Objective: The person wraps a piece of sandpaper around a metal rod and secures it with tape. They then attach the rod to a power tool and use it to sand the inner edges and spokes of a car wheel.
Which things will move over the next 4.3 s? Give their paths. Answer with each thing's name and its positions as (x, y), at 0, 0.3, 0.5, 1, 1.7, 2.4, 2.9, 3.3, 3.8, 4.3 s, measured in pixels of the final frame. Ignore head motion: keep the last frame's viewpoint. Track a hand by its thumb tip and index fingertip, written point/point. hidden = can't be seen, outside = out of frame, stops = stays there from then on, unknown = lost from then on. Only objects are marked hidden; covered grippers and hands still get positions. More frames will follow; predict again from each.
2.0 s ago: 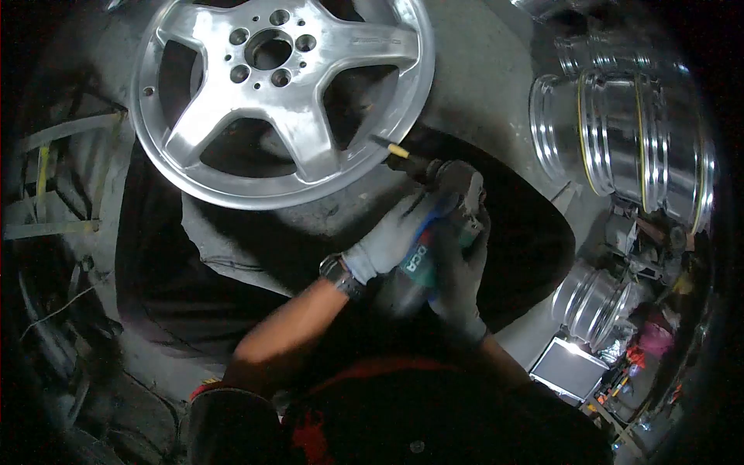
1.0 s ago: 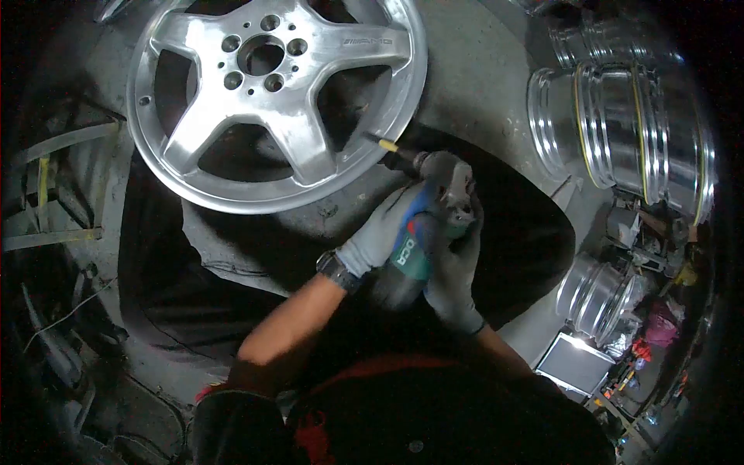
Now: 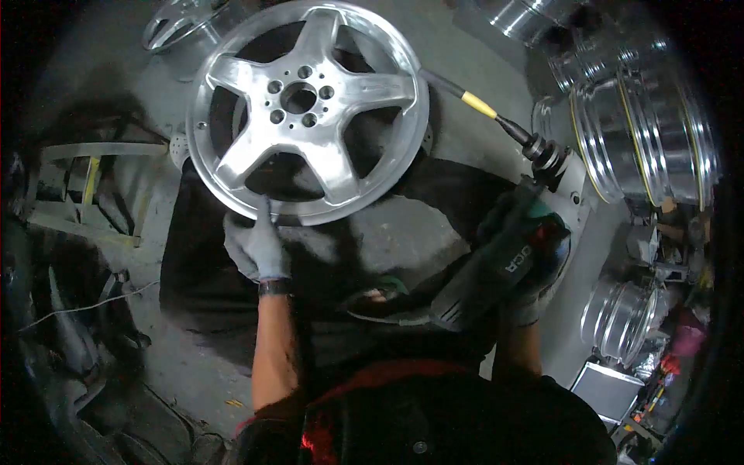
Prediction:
green angle grinder with sanding rod: (535, 223) (517, 211) (511, 203) (515, 188) (495, 199) (506, 270) (529, 334) (605, 298) (488, 203) (499, 131)
left hand: (268, 198)/(235, 208) (286, 197)/(259, 191) (284, 197)/(263, 189) (257, 192)/(245, 181) (244, 207)/(226, 207) (467, 342)/(460, 262) (477, 386)/(474, 326) (435, 324)/(420, 287) (407, 284)/(397, 262) (346, 226)/(343, 219)
right hand: (561, 236)/(513, 193) (556, 220)/(498, 175) (552, 210)/(490, 167) (554, 205)/(486, 159) (489, 215)/(492, 172) (491, 305)/(503, 223) (519, 358)/(503, 309) (566, 324)/(607, 234) (481, 232)/(480, 147) (481, 162)/(479, 113)

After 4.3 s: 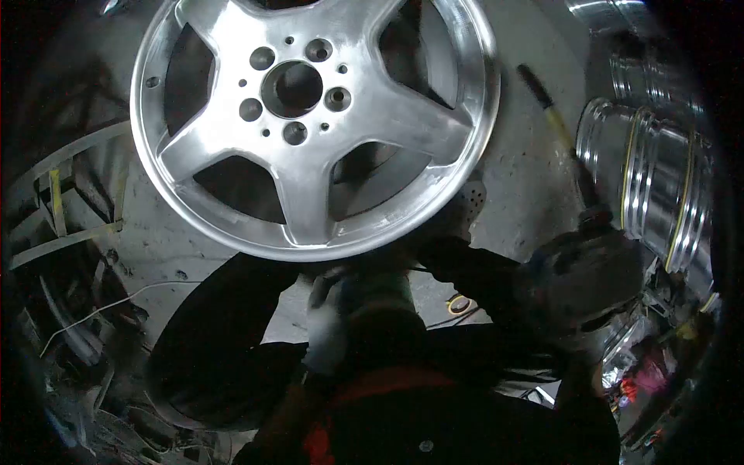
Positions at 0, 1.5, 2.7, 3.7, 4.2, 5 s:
green angle grinder with sanding rod: (581, 285) (641, 293) (547, 34) (545, 144) (567, 172) (338, 422)
silver five-spoke car wheel: (293, 90) (293, 90) (299, 95) (277, 96) (264, 100) (263, 102)
left hand: (352, 280)/(347, 262) (143, 242)/(149, 226) (177, 204)/(193, 195) (129, 137)/(142, 138) (145, 194)/(150, 195) (267, 422)/(305, 395)
right hand: (539, 307)/(572, 233) (670, 313)/(681, 252) (591, 33)/outside (588, 147)/(555, 94) (596, 181)/(568, 130) (354, 426)/(336, 413)

